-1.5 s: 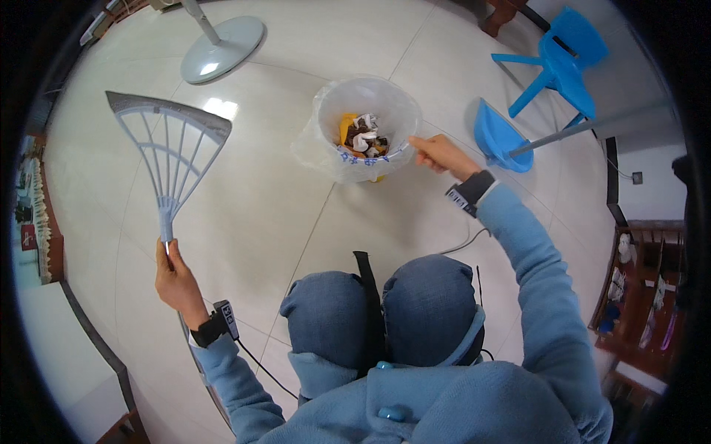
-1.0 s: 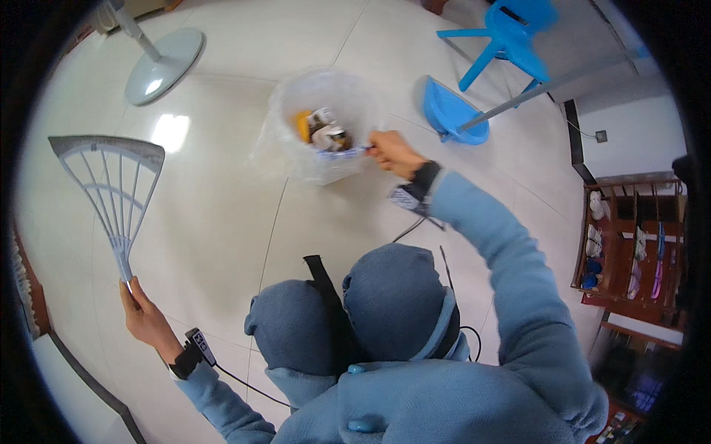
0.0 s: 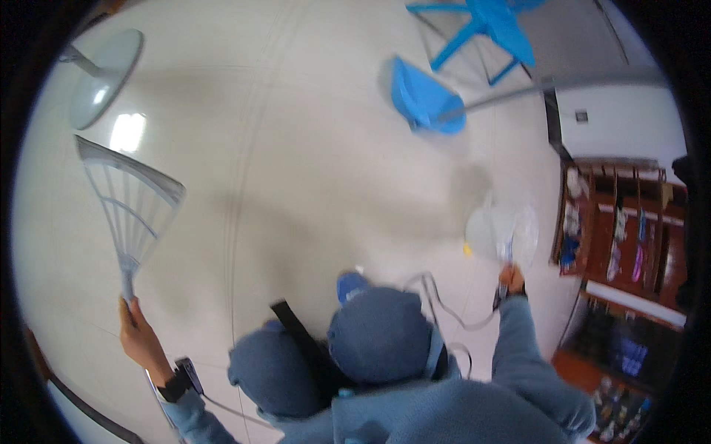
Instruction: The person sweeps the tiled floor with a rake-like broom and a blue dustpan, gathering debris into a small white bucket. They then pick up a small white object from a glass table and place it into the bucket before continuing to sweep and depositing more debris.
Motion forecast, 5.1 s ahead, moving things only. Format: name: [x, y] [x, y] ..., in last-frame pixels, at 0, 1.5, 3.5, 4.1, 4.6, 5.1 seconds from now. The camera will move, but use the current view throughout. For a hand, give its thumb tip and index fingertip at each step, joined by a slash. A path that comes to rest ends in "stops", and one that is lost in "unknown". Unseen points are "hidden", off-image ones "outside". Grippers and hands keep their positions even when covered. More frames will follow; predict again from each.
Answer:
small white bucket with plastic liner: [502, 230] [496, 214] stops
gray rake-like broom: [128, 283] hidden hidden hidden [419, 138] [268, 138]
blue long-handled dustpan: [427, 102] [427, 102] [394, 87] [148, 243] [149, 304] [143, 302]

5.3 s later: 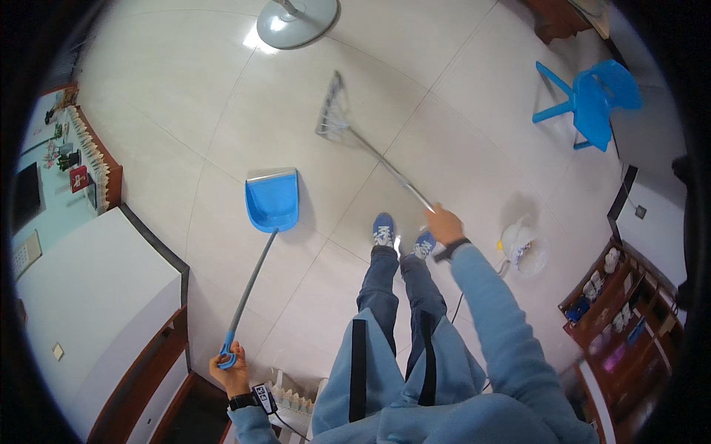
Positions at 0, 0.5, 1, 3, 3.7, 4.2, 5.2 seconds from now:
gray rake-like broom: [398, 174] [463, 217] [489, 231] [429, 28] [483, 68] [435, 197] [409, 154]
blue long-handled dustpan: [273, 203] [282, 205] [282, 210] [319, 61] [320, 63] [324, 65] [328, 80]
left hand: [218, 354]/[226, 343] [213, 345]/[223, 333] [209, 343]/[213, 323] [131, 107]/[140, 110] [145, 62]/[142, 68] [157, 29]/[153, 33] [157, 16]/[178, 15]
right hand: [428, 216]/[434, 214] [492, 291]/[494, 289] [513, 290]/[519, 295] [437, 61]/[438, 67] [469, 111]/[468, 116] [395, 249]/[388, 264] [388, 205]/[386, 212]

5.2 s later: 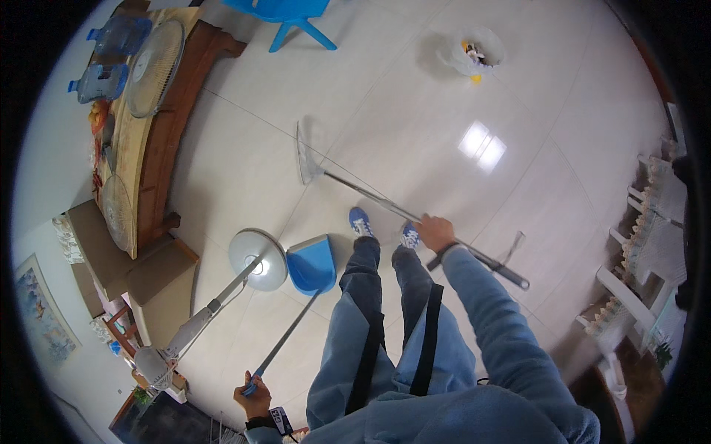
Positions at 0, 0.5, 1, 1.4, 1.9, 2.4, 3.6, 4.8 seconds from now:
gray rake-like broom: [380, 201] [460, 196] [473, 216] [456, 182] [512, 205] [507, 202] [473, 226] [444, 218]
blue long-handled dustpan: [312, 268] [301, 248] [348, 181] [399, 179] [424, 173] [434, 171] [402, 184] [366, 188]
left hand: [243, 384]/[246, 370] [224, 376]/[230, 366] [228, 343]/[240, 330] [247, 318]/[261, 308] [284, 272]/[303, 267] [299, 234]/[325, 248] [267, 260]/[292, 268] [250, 280]/[272, 281]
right hand: [424, 227]/[431, 225] [504, 241]/[512, 245] [493, 269]/[498, 274] [469, 233]/[468, 238] [523, 275]/[530, 271] [500, 244]/[501, 246] [463, 275]/[464, 281] [443, 274]/[444, 277]

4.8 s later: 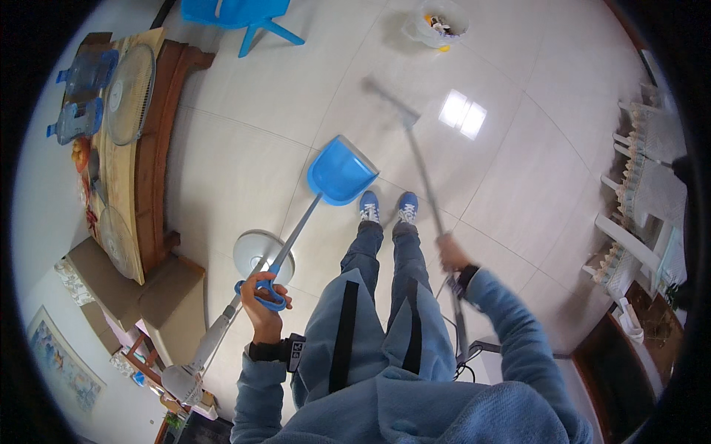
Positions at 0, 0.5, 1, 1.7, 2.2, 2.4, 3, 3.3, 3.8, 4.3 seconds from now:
gray rake-like broom: [428, 189] [417, 169] [464, 211] [426, 152] [409, 247] [395, 197] [417, 237] [492, 214] [570, 216] [574, 238]
blue long-handled dustpan: [341, 173] [319, 183] [331, 175] [313, 201] [319, 249] [310, 264] [302, 301] [292, 280] [438, 45] outside
left hand: [250, 278]/[271, 276] [244, 295]/[263, 291] [240, 281]/[259, 280] [262, 336]/[278, 329] [285, 354]/[297, 346] [300, 364]/[312, 356] [314, 373]/[317, 363] [298, 376]/[301, 372] [331, 257]/[334, 251] [448, 150]/[448, 153]
right hand: [436, 243]/[438, 246] [427, 225]/[433, 225] [464, 265]/[467, 270] [451, 197]/[460, 202] [450, 271]/[459, 263] [449, 232]/[457, 232] [474, 276]/[483, 279] [519, 273]/[521, 278] [557, 276]/[556, 283] [558, 291]/[556, 297]

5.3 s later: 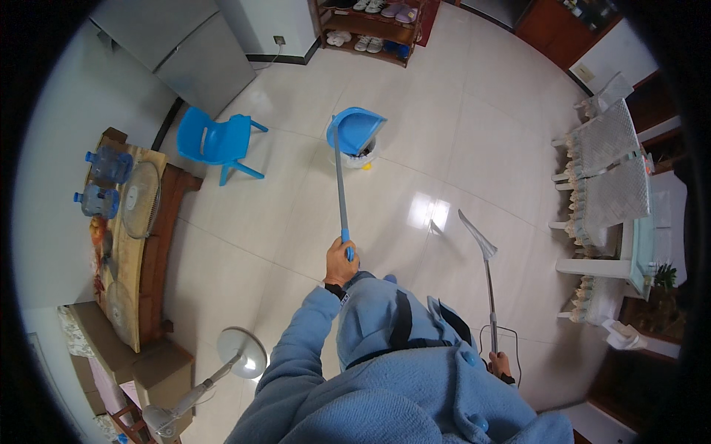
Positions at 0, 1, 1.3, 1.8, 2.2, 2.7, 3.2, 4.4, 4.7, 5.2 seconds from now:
gray rake-like broom: [491, 300] [477, 273] [498, 257] [495, 226] [465, 171] [461, 87] [440, 41] outside outside outside
blue long-handled dustpan: [353, 131] [315, 135] [280, 173] [265, 241] [262, 212] [281, 101] [315, 40] [286, 6] [265, 7] [233, 24]
left hand: [353, 252]/[353, 250] [335, 267]/[337, 266] [296, 304]/[300, 300] [276, 313]/[280, 311] [257, 264]/[261, 263] [239, 162]/[248, 166] [272, 77]/[277, 83] [261, 22]/[265, 25] [251, 20]/[255, 23] [231, 32]/[234, 35]
right hand: [490, 352]/[492, 357] [499, 305]/[501, 312] [503, 297]/[503, 305] [492, 247]/[487, 237] [471, 169]/[467, 169] [482, 92]/[470, 94] [452, 41]/[452, 48] outside outside outside

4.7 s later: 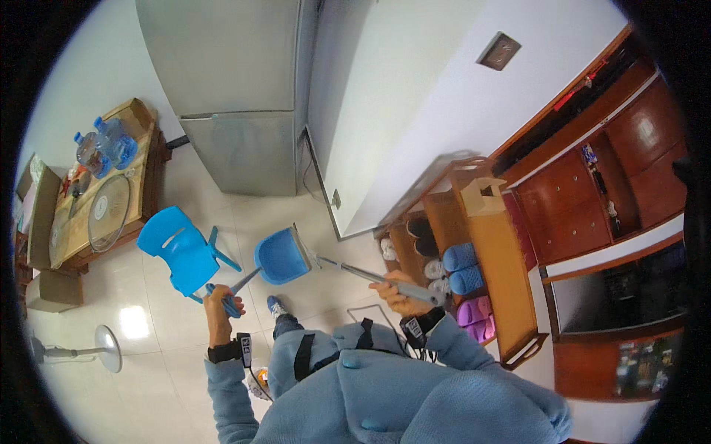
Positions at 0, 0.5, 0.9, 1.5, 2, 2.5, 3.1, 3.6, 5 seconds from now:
gray rake-like broom: [369, 275] [317, 247] [302, 222] [301, 211] [291, 215] [227, 195] [170, 177] [146, 143] [143, 106]
blue long-handled dustpan: [281, 256] [240, 222] [231, 210] [221, 206] [196, 208] [147, 204] [132, 170] [142, 145] [148, 126]
left hand: [223, 288]/[229, 291] [212, 253]/[215, 256] [208, 236]/[211, 241] [212, 229]/[216, 235] [180, 217]/[184, 223] [142, 212]/[147, 217] [129, 175]/[132, 180] [134, 142]/[132, 143] [147, 116]/[145, 111]
right hand: [386, 275]/[373, 286] [337, 249]/[334, 258] [322, 220]/[322, 227] [325, 204]/[319, 216] [323, 207]/[315, 219] [244, 188]/[250, 193] [183, 173]/[184, 179] [153, 142]/[152, 151] [143, 104]/[147, 105]

